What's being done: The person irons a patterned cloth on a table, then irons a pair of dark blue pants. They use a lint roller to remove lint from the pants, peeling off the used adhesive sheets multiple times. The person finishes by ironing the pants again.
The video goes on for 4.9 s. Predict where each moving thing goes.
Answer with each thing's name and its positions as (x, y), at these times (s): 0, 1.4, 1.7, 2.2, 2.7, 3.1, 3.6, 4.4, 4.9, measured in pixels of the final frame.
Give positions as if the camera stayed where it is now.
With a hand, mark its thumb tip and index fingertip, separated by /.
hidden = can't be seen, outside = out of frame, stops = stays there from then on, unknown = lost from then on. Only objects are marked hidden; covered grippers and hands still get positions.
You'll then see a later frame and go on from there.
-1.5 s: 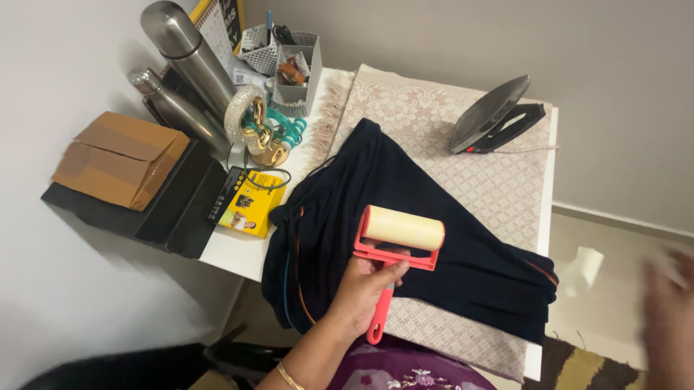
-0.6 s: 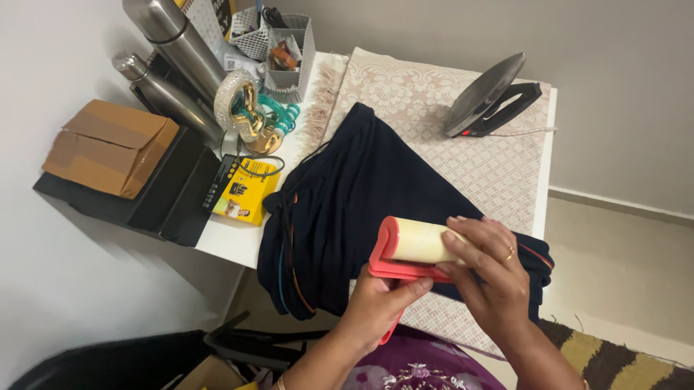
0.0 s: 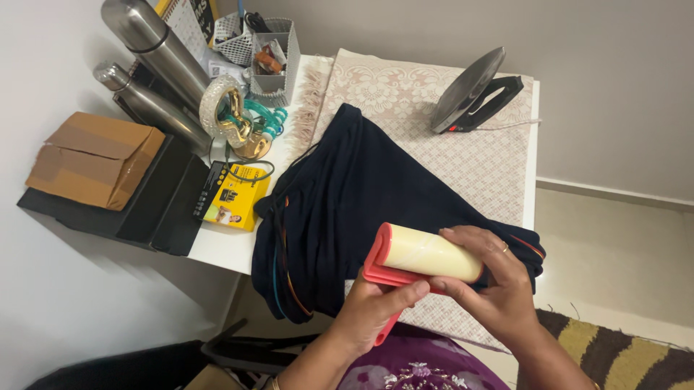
red lint roller: (420, 266) (415, 271) (414, 277) (412, 275) (413, 272) (412, 271) (405, 266) stops
white adhesive lint sheet: hidden hidden hidden hidden hidden hidden (453, 280) (437, 279) (439, 285)
left hand: (420, 285)/(419, 249) (408, 292)/(406, 247) (412, 302)/(407, 251) (411, 298)/(409, 252) (413, 292)/(411, 255) (412, 285)/(411, 257) (395, 267)/(397, 244) (390, 256)/(403, 240) (391, 251)/(403, 243)
right hand: (434, 282)/(449, 235) (451, 299)/(469, 258) (450, 300)/(471, 267) (448, 298)/(470, 273) (449, 291)/(476, 277) (477, 278)/(471, 266) (475, 289)/(483, 289) (476, 297)/(484, 302) (482, 303)/(482, 288)

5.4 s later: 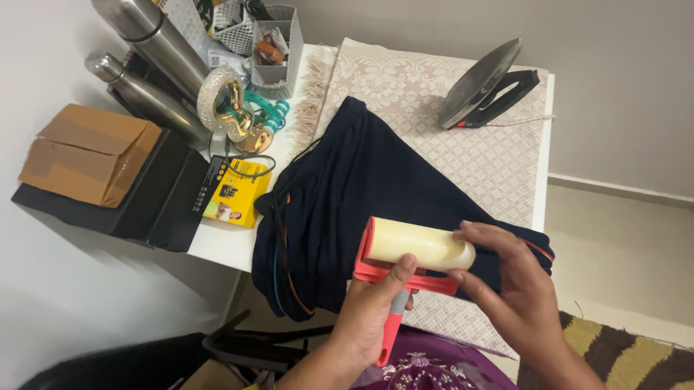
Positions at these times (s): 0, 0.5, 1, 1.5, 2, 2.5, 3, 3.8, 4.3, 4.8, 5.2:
red lint roller: (411, 264) (409, 260) (412, 256) (417, 260) (418, 258) (414, 258) (416, 258) (416, 253) (412, 246) (420, 253) (423, 251)
white adhesive lint sheet: (455, 258) (436, 283) (434, 283) (434, 285) (461, 244) (445, 234) (451, 237) (455, 283) (426, 303) (419, 310) (437, 313)
left hand: (407, 257)/(413, 254) (423, 269)/(418, 256) (422, 271)/(413, 260) (431, 282)/(428, 257) (415, 250)/(421, 262) (412, 246)/(415, 256) (420, 249)/(421, 253) (363, 235)/(405, 227) (356, 230)/(404, 230) (372, 235)/(409, 229) (403, 247)/(418, 235)
right hand: (452, 281)/(465, 236) (460, 288)/(457, 270) (448, 251)/(440, 220) (467, 228)/(442, 232) (467, 229)/(445, 224) (455, 247)/(455, 233) (446, 257)/(452, 226) (462, 293)/(452, 286) (460, 329)/(440, 320) (433, 260)/(439, 221) (450, 228)/(432, 225)

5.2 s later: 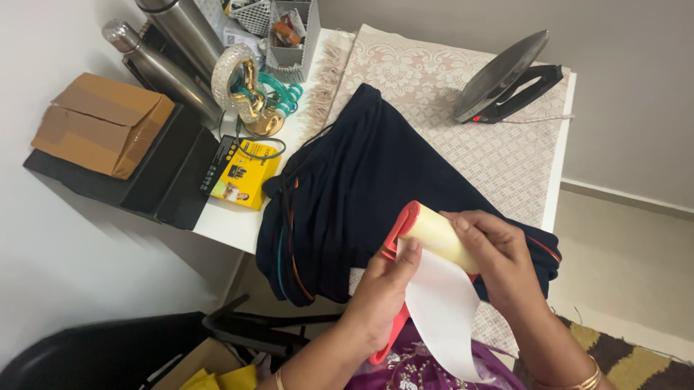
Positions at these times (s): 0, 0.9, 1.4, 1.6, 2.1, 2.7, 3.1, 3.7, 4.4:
red lint roller: (432, 247) (435, 250) (434, 246) (436, 248) (438, 249) (441, 253) (440, 252) (435, 242) (408, 236)
white adhesive lint sheet: (444, 309) (439, 311) (442, 308) (447, 298) (454, 289) (459, 299) (459, 302) (438, 299) (540, 297)
left hand: (413, 240)/(428, 231) (415, 242)/(432, 242) (419, 253)/(434, 248) (425, 260)/(436, 250) (425, 274)/(436, 262) (437, 291)/(445, 268) (435, 300)/(441, 266) (400, 246)/(435, 251) (397, 224)/(404, 231)
right hand: (461, 225)/(442, 221) (471, 230)/(450, 216) (469, 236)/(460, 222) (479, 224)/(458, 224) (478, 230)/(458, 221) (480, 226)/(453, 228) (485, 237)/(473, 219) (433, 281)/(444, 241) (536, 271)/(528, 259)

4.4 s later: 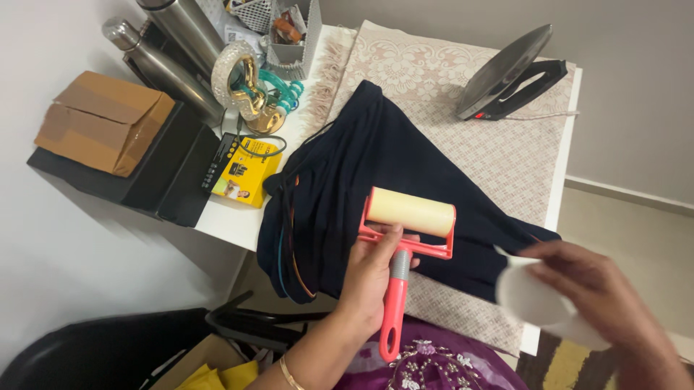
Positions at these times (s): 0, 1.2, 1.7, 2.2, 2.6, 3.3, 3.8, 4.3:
red lint roller: (406, 236) (389, 189) (433, 233) (454, 262) (359, 183) (403, 231) (375, 190) (363, 166)
left hand: (395, 224)/(402, 231) (343, 212)/(336, 188) (338, 210)/(333, 188) (337, 212)/(333, 189) (329, 214)/(319, 187) (328, 216)/(327, 191) stops
right hand: (537, 273)/(529, 260) (410, 218)/(402, 198) (457, 263)/(445, 242) (473, 290)/(460, 264) (386, 219)/(377, 202) (423, 261)/(412, 240) (400, 225)/(391, 206) (391, 201)/(381, 184)

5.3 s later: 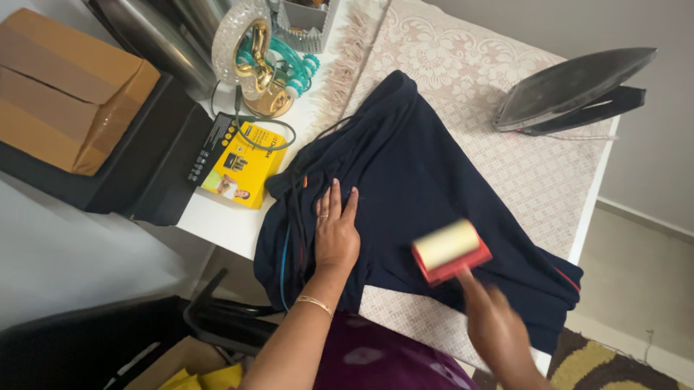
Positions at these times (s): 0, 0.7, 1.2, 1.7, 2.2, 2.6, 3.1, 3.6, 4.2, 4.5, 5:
red lint roller: (452, 256) (511, 257) (483, 253) (472, 255) (466, 268) (471, 269) (470, 273) (474, 276) (476, 279) (469, 272) (452, 251)
left hand: (345, 217)/(354, 188) (351, 210)/(357, 184) (435, 236)/(425, 202) (471, 275)/(481, 267) (469, 290)/(470, 255) (473, 285)/(464, 270) (473, 288)/(464, 261) (479, 293)/(468, 255) (481, 297)/(467, 255) (477, 289)/(465, 255) (463, 273)/(460, 253)
right hand: (468, 293)/(462, 266) (527, 306)/(514, 282) (503, 311)/(478, 276) (471, 297)/(468, 274) (525, 304)/(518, 253) (519, 306)/(541, 264) (512, 305)/(543, 283) (516, 311)/(548, 283) (532, 313)/(560, 279) (551, 288)/(550, 282) (609, 332)/(604, 333)

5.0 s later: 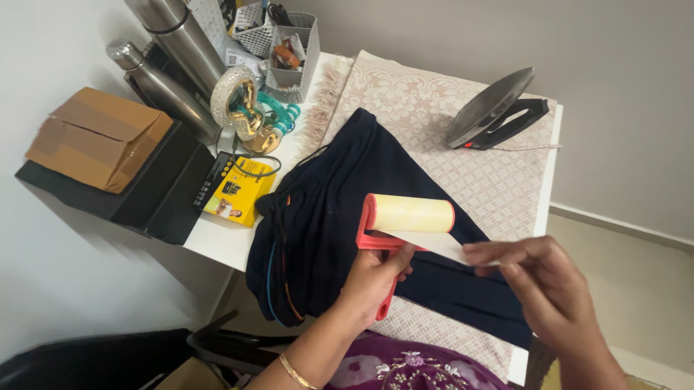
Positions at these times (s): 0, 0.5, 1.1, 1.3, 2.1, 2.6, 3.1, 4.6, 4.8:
red lint roller: (403, 230) (396, 229) (386, 229) (389, 229) (395, 238) (398, 233) stops
white adhesive lint strip: (436, 243) (450, 275) (574, 362) (515, 314) (432, 247) (431, 268) (438, 264) (442, 275) (443, 274)
left hand: (412, 244)/(412, 232) (407, 246)/(411, 242) (396, 238)/(392, 220) (397, 239)/(394, 223) (402, 240)/(402, 234) (400, 238)/(402, 230) stops
right hand: (511, 261)/(507, 263) (542, 287)/(537, 289) (616, 299)/(616, 299) (596, 262)/(593, 261) (422, 223)/(418, 204) (425, 237)/(426, 200) (434, 233)/(435, 201) (430, 233)/(444, 219) (432, 235)/(444, 215)

